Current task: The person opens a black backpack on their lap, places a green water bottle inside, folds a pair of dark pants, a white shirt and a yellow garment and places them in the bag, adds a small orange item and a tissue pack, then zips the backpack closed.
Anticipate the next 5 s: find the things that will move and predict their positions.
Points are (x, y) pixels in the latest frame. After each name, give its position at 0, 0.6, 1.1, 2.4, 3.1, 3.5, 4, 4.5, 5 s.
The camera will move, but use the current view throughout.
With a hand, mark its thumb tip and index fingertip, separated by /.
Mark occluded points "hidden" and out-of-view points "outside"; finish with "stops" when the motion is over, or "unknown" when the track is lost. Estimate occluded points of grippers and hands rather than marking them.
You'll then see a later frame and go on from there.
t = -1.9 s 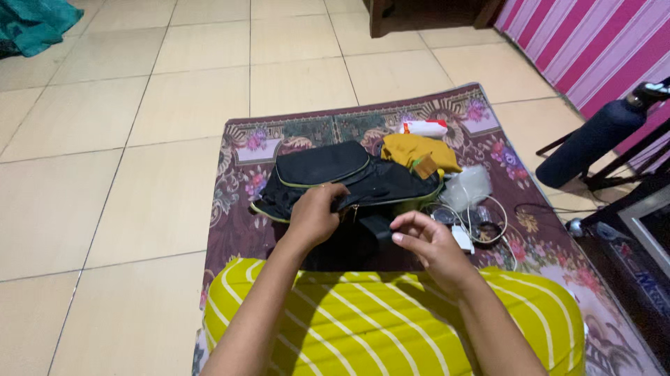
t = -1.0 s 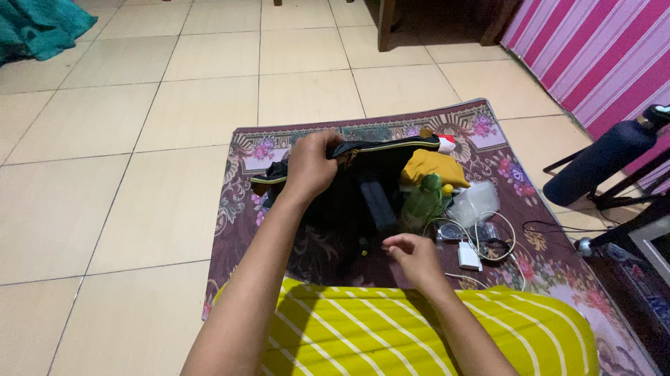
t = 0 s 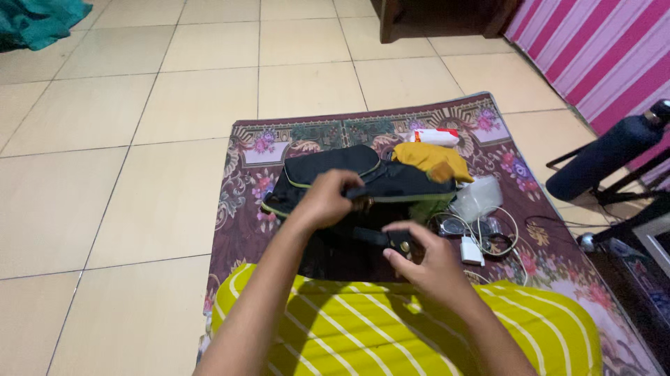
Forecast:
black backpack: (351, 204) (348, 212) (346, 213) (353, 220) (351, 220) (353, 220) (310, 236) (306, 230) (304, 204)
left hand: (355, 203)/(360, 189) (370, 230)/(370, 246) (369, 240)/(363, 240) (377, 278)/(376, 262) (381, 277)/(375, 270) (361, 278)/(362, 262) (236, 257)/(251, 250) (358, 290)/(365, 270) (202, 189)/(201, 178)
right hand: (389, 258)/(390, 234) (385, 250)/(388, 260) (380, 265)/(386, 250) (391, 272)/(384, 258) (388, 271)/(385, 258) (380, 277)/(379, 256) (413, 242)/(415, 227) (385, 240)/(379, 234) (414, 211)/(441, 175)

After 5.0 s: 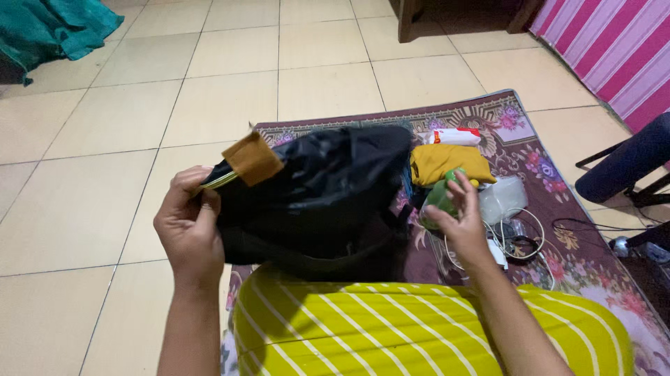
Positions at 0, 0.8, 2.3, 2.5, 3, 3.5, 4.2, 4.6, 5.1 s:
black backpack: (314, 204) (361, 238) (365, 250) (369, 254) (348, 247) (345, 254) (347, 263) (348, 257) (358, 245)
left hand: (214, 190)/(213, 178) (273, 201)/(264, 191) (378, 249)/(356, 242) (369, 248)/(359, 242) (359, 244)/(349, 251) (372, 255)/(345, 279) (374, 277)/(344, 276) (361, 257)/(350, 260) (379, 250)/(362, 242)
right hand: (428, 210)/(456, 172) (462, 238)/(469, 208) (436, 271)/(435, 253) (420, 270)/(420, 249) (390, 258)/(385, 244) (405, 274)/(397, 265) (395, 288)/(394, 277) (394, 290)/(392, 271) (415, 261)/(414, 243)

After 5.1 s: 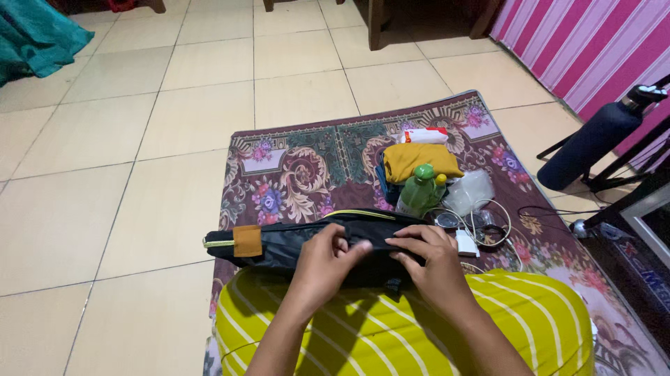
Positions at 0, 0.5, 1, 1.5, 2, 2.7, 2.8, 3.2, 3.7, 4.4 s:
black backpack: (340, 245) (347, 247) (350, 248) (349, 250) (342, 258) (347, 257) (351, 257) (347, 249) (331, 235) (321, 225)
left hand: (361, 249)/(344, 243) (344, 235)/(340, 236) (369, 258)/(357, 213) (364, 245)/(362, 223) (352, 291)/(368, 233) (342, 264)/(344, 249) (349, 272)/(351, 238) (346, 246)/(344, 242) (369, 248)/(357, 238) (368, 230)/(363, 231)
right hand: (394, 257)/(393, 241) (397, 259)/(394, 244) (396, 263)/(392, 241) (404, 257)/(394, 246) (403, 291)/(401, 238) (428, 274)/(424, 248) (425, 276)/(423, 241) (424, 259)/(417, 245) (423, 241)/(431, 214) (412, 231)/(417, 204)

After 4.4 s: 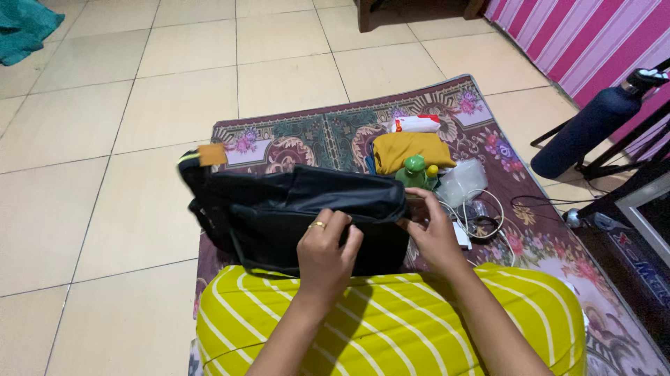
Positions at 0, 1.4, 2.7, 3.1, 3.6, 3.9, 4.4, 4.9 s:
black backpack: (306, 219) (298, 237) (297, 229) (312, 240) (317, 248) (318, 250) (314, 269) (344, 274)
left hand: (353, 225)/(348, 226) (324, 272)/(328, 264) (337, 264)/(342, 258) (368, 309)/(366, 296) (357, 264)/(334, 248) (336, 249)/(313, 244) (303, 229)/(299, 240) (310, 269)/(291, 286)
right hand: (400, 223)/(406, 196) (400, 211)/(397, 205) (396, 223)/(390, 216) (398, 214)/(391, 209) (379, 239)/(378, 222) (378, 220)/(377, 214) (372, 235)/(371, 222) (342, 333)/(325, 304)

